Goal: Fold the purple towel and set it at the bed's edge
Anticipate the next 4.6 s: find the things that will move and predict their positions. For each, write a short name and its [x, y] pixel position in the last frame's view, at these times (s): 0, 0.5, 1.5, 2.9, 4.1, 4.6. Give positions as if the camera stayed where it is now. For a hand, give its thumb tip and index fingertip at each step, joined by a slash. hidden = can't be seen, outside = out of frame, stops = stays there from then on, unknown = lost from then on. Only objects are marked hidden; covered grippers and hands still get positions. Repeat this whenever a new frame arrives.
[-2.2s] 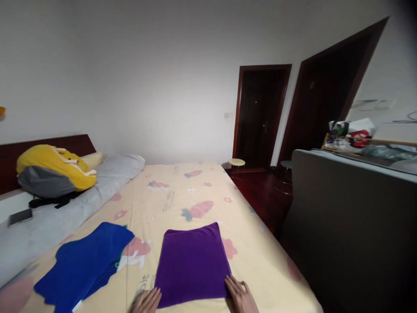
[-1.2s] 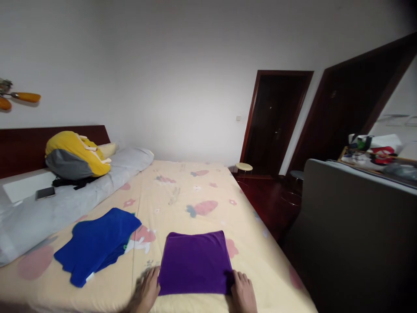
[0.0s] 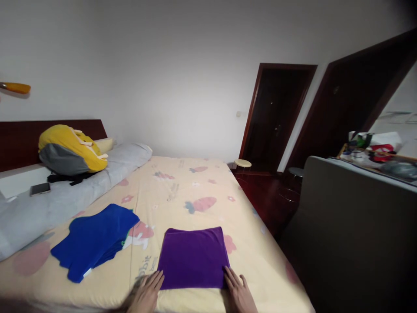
purple towel: [194, 258] [194, 257] [195, 262] [195, 264] [196, 261] [194, 267]
left hand: [151, 296]/[166, 276] [152, 286]/[165, 276] [151, 293]/[162, 288] [155, 276]/[160, 270] [156, 286]/[170, 266] unknown
right hand: [233, 288]/[222, 273] [233, 284]/[224, 274] [232, 282]/[227, 282] [233, 278]/[230, 276] [226, 286]/[218, 267] [230, 276]/[225, 272]

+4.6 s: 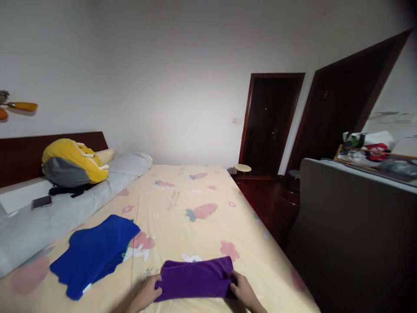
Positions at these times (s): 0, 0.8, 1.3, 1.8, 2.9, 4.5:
purple towel: [196, 279] [197, 277] [198, 276] [195, 279] [194, 277] [218, 261]
right hand: [235, 287]/[229, 283] [203, 297]/[198, 276] [227, 298]/[220, 277] [229, 281]/[224, 276] [220, 288]/[215, 266] [232, 231]/[225, 224]

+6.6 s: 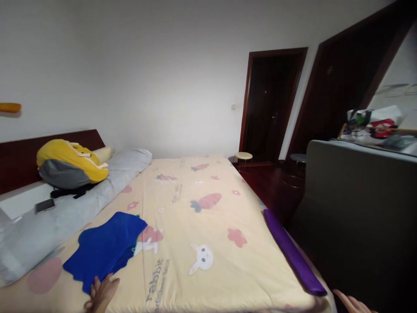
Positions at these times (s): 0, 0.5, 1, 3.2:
blue towel: [108, 249] [109, 243] [142, 240] [211, 264]
left hand: [116, 275]/[112, 273] [100, 264]/[98, 261] [172, 243]/[176, 235] [151, 244]/[149, 247]

